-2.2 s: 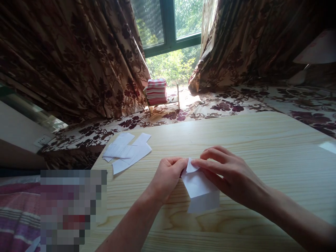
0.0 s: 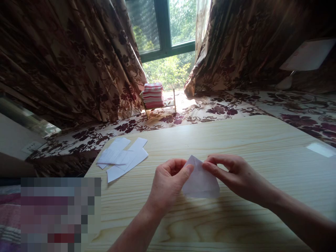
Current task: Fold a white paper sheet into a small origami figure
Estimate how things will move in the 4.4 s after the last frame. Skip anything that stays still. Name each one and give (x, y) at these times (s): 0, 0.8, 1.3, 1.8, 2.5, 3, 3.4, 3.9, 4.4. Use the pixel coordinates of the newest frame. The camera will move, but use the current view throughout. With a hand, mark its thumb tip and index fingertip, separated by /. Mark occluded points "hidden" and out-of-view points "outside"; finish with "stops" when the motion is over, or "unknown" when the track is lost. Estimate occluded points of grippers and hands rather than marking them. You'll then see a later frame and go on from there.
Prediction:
white folded origami paper: (199, 180) (206, 178) (205, 179) (205, 187) (197, 188) (198, 183) (200, 183) (201, 178) (204, 184)
left hand: (193, 165)/(194, 167) (193, 172)/(192, 171) (193, 170)/(193, 174) (197, 173)/(202, 181) (191, 168)/(194, 180) (190, 170)/(187, 185) (191, 174)/(186, 188) (175, 167)/(173, 178) (197, 174)/(196, 184)
right hand: (203, 164)/(210, 179) (205, 164)/(204, 167) (205, 165)/(202, 162) (203, 166)/(201, 169) (195, 178)/(202, 189) (200, 169)/(206, 182) (203, 169)/(215, 184) (205, 166)/(216, 182) (202, 167)/(207, 180)

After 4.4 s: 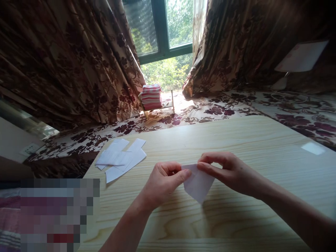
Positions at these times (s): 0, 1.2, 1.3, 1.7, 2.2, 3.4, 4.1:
white folded origami paper: (198, 181) (183, 164) (184, 164) (187, 163) (190, 167) (195, 166) (194, 163)
left hand: (192, 172)/(191, 182) (179, 160)/(184, 160) (181, 161)/(186, 160) (187, 164)/(192, 165) (191, 168)/(196, 168) (196, 179)/(194, 187) (189, 169)/(187, 184)
right hand: (197, 165)/(202, 177) (197, 178)/(189, 176) (195, 177)/(189, 176) (197, 168)/(193, 171) (198, 163)/(194, 165) (196, 158)/(201, 171) (196, 162)/(197, 168)

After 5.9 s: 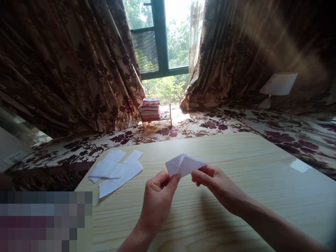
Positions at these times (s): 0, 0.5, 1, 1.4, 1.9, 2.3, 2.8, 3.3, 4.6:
white folded origami paper: (184, 165) (186, 170) (186, 170) (187, 190) (185, 195) (183, 194) (184, 192) (187, 183) (186, 192)
left hand: (180, 174)/(176, 188) (185, 180)/(186, 192) (188, 179)/(188, 190) (184, 181)/(185, 192) (181, 183)/(185, 193) (179, 182)/(182, 191) (180, 178)/(185, 186) (181, 175)/(187, 177) (184, 179)/(184, 181)
right hand: (192, 170)/(191, 177) (198, 164)/(198, 170) (191, 168)/(191, 173) (189, 180)/(188, 181) (192, 183)/(187, 183) (193, 185)/(185, 186) (193, 183)/(185, 183) (189, 180)/(188, 188) (188, 183)/(190, 195)

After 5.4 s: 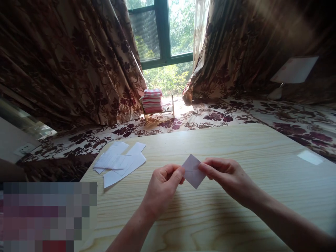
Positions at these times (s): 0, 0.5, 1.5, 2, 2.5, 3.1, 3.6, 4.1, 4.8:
white folded origami paper: (193, 172) (199, 182) (190, 179) (188, 190) (193, 179) (202, 189) (197, 180) (197, 177) (193, 179)
left hand: (184, 167)/(186, 180) (191, 177)/(193, 189) (185, 171)/(188, 181) (185, 170)/(184, 187) (187, 176)/(189, 184) (194, 184)/(198, 195) (189, 178)/(191, 186) (186, 176)/(186, 188) (184, 175)/(185, 187)
right hand: (199, 167)/(201, 179) (193, 171)/(191, 177) (193, 172)/(195, 183) (192, 179)/(201, 194) (197, 172)/(202, 185) (201, 164)/(201, 169) (199, 169)/(204, 183) (199, 168)/(206, 182) (197, 172)/(202, 184)

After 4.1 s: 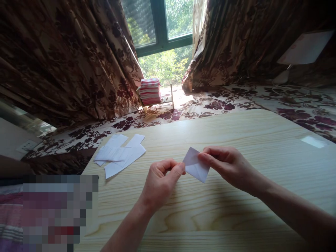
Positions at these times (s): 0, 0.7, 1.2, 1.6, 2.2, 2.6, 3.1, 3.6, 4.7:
white folded origami paper: (196, 165) (192, 167) (191, 165) (189, 170) (191, 162) (202, 164) (198, 156) (195, 160) (196, 159)
left hand: (184, 164)/(185, 175) (183, 163)/(184, 174) (180, 162)/(180, 173) (179, 169)/(178, 180) (180, 162)/(181, 176) (199, 149)/(201, 156) (186, 147)/(189, 154) (186, 157)/(188, 164) (188, 156)/(189, 164)
right hand: (198, 155)/(205, 169) (196, 160)/(201, 171) (197, 158)/(204, 169) (195, 166)/(199, 171) (204, 147)/(210, 164) (204, 153)/(215, 167) (205, 148)/(213, 162) (206, 144)/(203, 153) (202, 150)/(201, 160)

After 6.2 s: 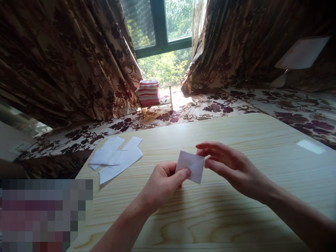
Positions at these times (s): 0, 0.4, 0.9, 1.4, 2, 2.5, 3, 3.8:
white folded origami paper: (191, 167) (196, 176) (198, 181) (194, 174) (190, 166) (195, 164) (192, 168) (177, 161)
left hand: (192, 170)/(189, 183) (196, 182)/(199, 188) (192, 185)/(206, 189) (190, 171)/(199, 176) (185, 164)/(198, 169) (187, 166)/(194, 172) (190, 166)/(195, 163) (175, 155)/(179, 159)
right hand: (205, 162)/(196, 149) (204, 167)/(195, 164) (204, 162)/(197, 164) (200, 168)/(201, 162) (196, 170)/(193, 160) (201, 154)/(201, 169) (199, 157)/(199, 172) (193, 169)/(189, 164)

